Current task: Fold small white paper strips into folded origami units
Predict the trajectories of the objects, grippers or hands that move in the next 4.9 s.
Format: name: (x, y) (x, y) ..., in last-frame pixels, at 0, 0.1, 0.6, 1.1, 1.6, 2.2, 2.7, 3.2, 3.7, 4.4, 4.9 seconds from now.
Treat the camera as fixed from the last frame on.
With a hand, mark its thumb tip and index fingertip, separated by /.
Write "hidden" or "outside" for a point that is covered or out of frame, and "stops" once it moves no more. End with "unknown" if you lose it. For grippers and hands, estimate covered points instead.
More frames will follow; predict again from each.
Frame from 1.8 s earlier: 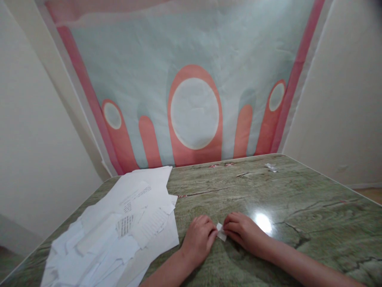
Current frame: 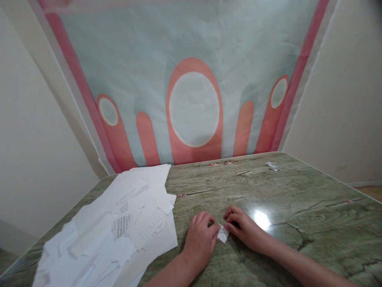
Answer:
left hand: (218, 232)/(221, 231) (218, 234)/(222, 232) (220, 238)/(224, 230) (221, 239)/(224, 228) (222, 243)/(224, 229) (225, 246)/(225, 229) (226, 248)/(223, 230) (222, 248)/(220, 231) (222, 245)/(221, 231) (219, 243)/(222, 235) (217, 236)/(220, 237)
right hand: (227, 224)/(229, 230) (227, 222)/(229, 229) (229, 229)/(230, 232) (230, 228)/(230, 232) (231, 228)/(229, 231) (236, 232)/(224, 232) (231, 241)/(230, 238) (232, 240)/(224, 232) (228, 237)/(220, 234) (231, 235)/(218, 227) (229, 238)/(222, 231)

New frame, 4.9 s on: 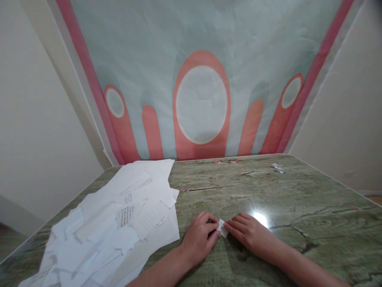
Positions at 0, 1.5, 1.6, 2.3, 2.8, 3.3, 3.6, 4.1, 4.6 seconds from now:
left hand: (219, 233)/(222, 234) (221, 224)/(214, 209) (221, 225)/(214, 210) (229, 241)/(222, 224) (217, 232)/(219, 234) (220, 233)/(218, 237) (219, 229)/(219, 232) (217, 227)/(215, 229) (217, 227)/(215, 228)
right hand: (230, 235)/(224, 228) (229, 229)/(223, 218) (232, 227)/(224, 217) (232, 232)/(227, 232) (229, 232)/(227, 235) (227, 229)/(227, 232) (227, 227)/(229, 231) stops

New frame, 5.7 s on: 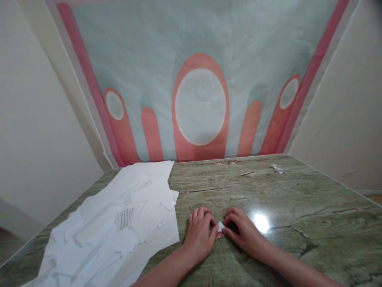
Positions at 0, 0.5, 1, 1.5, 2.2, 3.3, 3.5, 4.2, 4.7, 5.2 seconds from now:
left hand: (216, 229)/(216, 227) (220, 234)/(218, 230) (220, 232)/(218, 229) (220, 232)/(220, 234) (222, 230)/(220, 234) (219, 226)/(217, 233) (218, 224)/(216, 231) (222, 233)/(227, 222) stops
right hand: (225, 230)/(226, 228) (225, 231)/(228, 231) (226, 231)/(226, 225) (225, 233)/(225, 234) (227, 228)/(228, 236) (225, 227)/(228, 236) (226, 224)/(229, 235) (226, 226)/(235, 237) (227, 228)/(225, 229) (227, 229)/(224, 231)

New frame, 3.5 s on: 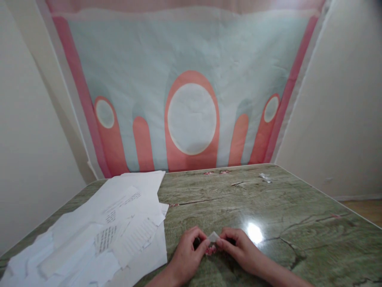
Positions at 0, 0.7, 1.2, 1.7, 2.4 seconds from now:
left hand: (210, 239)/(207, 248) (214, 249)/(218, 237) (216, 250)/(217, 238) (216, 251)/(217, 240) (213, 248)/(216, 239)

